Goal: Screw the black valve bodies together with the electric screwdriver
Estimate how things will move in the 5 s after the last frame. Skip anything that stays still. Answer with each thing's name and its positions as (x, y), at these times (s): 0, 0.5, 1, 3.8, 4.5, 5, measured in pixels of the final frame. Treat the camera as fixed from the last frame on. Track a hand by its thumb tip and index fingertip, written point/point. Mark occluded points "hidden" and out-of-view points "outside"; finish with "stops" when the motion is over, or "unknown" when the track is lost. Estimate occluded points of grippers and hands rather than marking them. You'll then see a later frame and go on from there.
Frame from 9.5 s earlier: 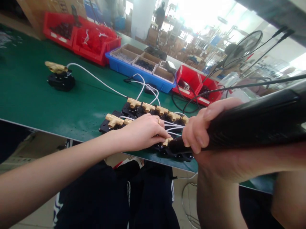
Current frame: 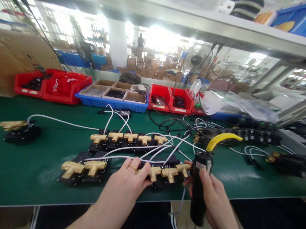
black electric screwdriver: (200, 188) (187, 184) (152, 175) hidden (60, 173) hidden
black valve body with brass tee and white cable: (71, 173) hidden hidden (88, 178) (76, 178) (63, 186)
black valve body with brass tee and white cable: (95, 170) (101, 173) (109, 170) (101, 183) stops
black valve body with brass tee and white cable: (135, 174) (129, 187) stops
left hand: (141, 176)/(148, 167) (107, 180)/(110, 167) (111, 173)/(115, 160) (107, 166)/(111, 168) (95, 161)/(99, 153) (104, 136)/(101, 145)

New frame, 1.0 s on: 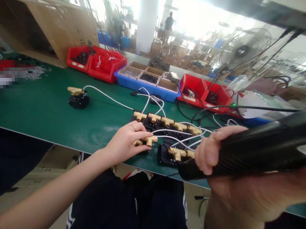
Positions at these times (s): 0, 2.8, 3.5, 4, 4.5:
black electric screwdriver: (249, 148) (181, 130) (194, 122) (228, 116) (218, 116)
black valve body with brass tee and white cable: hidden (135, 144) (130, 141) (125, 143) (128, 143)
black valve body with brass tee and white cable: (146, 143) (151, 150) stops
left hand: (150, 146)/(153, 136) (150, 139)/(151, 142) (145, 131)/(149, 125) (159, 111)/(151, 119) (128, 112)/(120, 113)

